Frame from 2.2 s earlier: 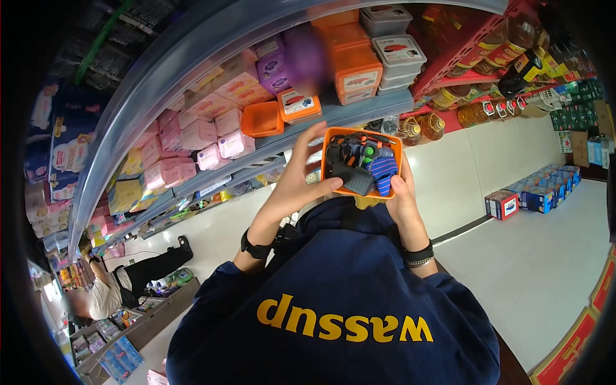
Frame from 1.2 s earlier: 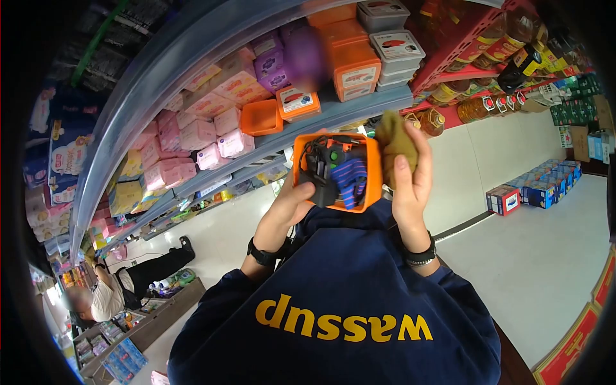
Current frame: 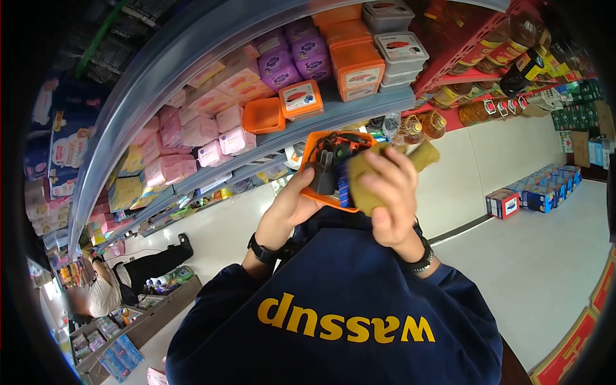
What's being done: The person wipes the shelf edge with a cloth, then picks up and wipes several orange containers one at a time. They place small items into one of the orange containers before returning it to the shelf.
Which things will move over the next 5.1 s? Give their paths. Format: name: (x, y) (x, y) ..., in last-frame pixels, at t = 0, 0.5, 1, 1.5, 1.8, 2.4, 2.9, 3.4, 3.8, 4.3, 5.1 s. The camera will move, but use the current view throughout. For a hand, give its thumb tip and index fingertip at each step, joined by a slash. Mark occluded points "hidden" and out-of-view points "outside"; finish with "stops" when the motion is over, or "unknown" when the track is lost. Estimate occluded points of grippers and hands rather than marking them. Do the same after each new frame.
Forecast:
open orange container filled with small items: (335, 170) (335, 207) (352, 232) (341, 202) (358, 190) (373, 202) (375, 188) (381, 169) (402, 146) (387, 141) (404, 124)
olive-green cloth: (377, 173) (377, 183) (323, 171) (346, 141) (349, 137) (336, 149) (364, 130) (342, 134) (345, 154) (343, 135) (356, 165)
left hand: (301, 165)/(329, 140) (309, 227)/(331, 144) (330, 247)/(349, 191) (319, 212)/(329, 160) (346, 201)/(329, 149) (314, 149)/(314, 143) (322, 138)/(334, 146) (306, 139)/(317, 139) (330, 151)/(334, 146) (327, 110)/(338, 97) (339, 137)/(352, 130)
right hand: (396, 200)/(380, 167) (403, 176)/(370, 160) (338, 152)/(315, 144) (393, 172)/(360, 142) (377, 185)/(378, 148) (403, 176)/(374, 159) (414, 161)/(384, 154) (422, 157)/(400, 145) (442, 155)/(428, 136) (399, 154)/(409, 137) (427, 142)/(416, 127)

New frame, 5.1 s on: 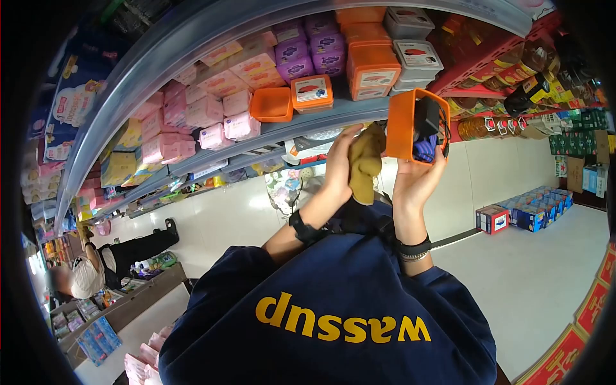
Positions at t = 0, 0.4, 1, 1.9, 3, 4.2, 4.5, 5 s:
open orange container filled with small items: (417, 126) (367, 142) (362, 129) (325, 112) (296, 42) (302, 34) stops
olive-green cloth: (366, 161) (360, 187) (351, 178) (318, 166) (283, 173) (370, 135) (362, 116) (438, 176)
left hand: (352, 131)/(365, 127) (331, 116)/(366, 114) (317, 124)/(351, 121) (280, 136)/(311, 128) (255, 155)/(275, 141) (349, 97)/(353, 73) (411, 156)/(425, 144) (437, 227)/(457, 213)
right hand: (438, 146)/(428, 131) (386, 153)/(398, 133) (350, 155)/(407, 119) (324, 137)/(360, 95) (291, 60)/(314, 34) (401, 144)/(400, 134) (366, 151)/(361, 141) (413, 168)/(424, 149)

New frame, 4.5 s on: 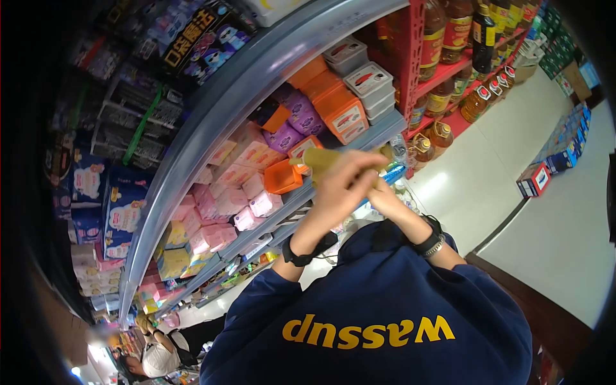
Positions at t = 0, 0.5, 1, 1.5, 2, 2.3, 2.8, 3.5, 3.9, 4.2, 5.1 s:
olive-green cloth: (332, 162) (421, 176) (450, 176) (434, 177) (450, 176) (452, 177) (457, 177) (464, 179) (352, 150) (350, 211) (380, 177)
orange lidded container with white label: hidden hidden hidden hidden hidden hidden hidden (312, 124) (327, 186) (329, 194) (345, 205)
left hand: (371, 175)/(377, 160) (400, 224)/(417, 203) (413, 256)/(440, 230) (384, 253)/(407, 227) (300, 93)/(297, 88) (273, 73)/(266, 73) (275, 80)/(269, 81) (285, 145)/(285, 137) (343, 206)/(309, 184) (338, 213)/(303, 193) (325, 221)/(307, 193)
right hand: (357, 185)/(352, 178) (396, 181)/(397, 160) (453, 179)/(448, 161) (444, 173)/(438, 157) (467, 170)/(448, 156) unknown

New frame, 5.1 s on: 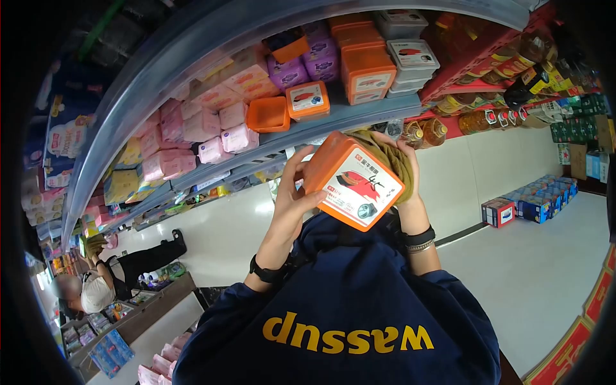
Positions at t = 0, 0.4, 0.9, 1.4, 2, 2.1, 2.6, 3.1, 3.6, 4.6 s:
olive-green cloth: (395, 162) (379, 206) (370, 220) (347, 167) (397, 157) (363, 173) (367, 173) (352, 172) (379, 150) (407, 168)
orange lidded container with white label: (353, 181) (346, 176) (353, 177) (339, 195) (335, 179) (331, 182) (332, 186) (334, 190) (345, 178) (302, 106)
left hand: (326, 193)/(309, 149) (335, 195)/(291, 136) (355, 198)/(306, 139) (357, 211)/(325, 153) (346, 209)/(308, 150) (349, 208)/(311, 148) (351, 212)/(312, 153) (352, 212)/(316, 156) (322, 183)/(319, 156) (284, 120)/(291, 109)
right hand: (400, 141)/(370, 134) (381, 154)/(358, 148) (382, 158)/(365, 149) (346, 169)/(349, 150) (416, 130)/(390, 119) (363, 167)/(360, 150) (374, 187)/(365, 176) (364, 182)/(357, 176) (390, 144)/(370, 136) (420, 160)/(411, 143)

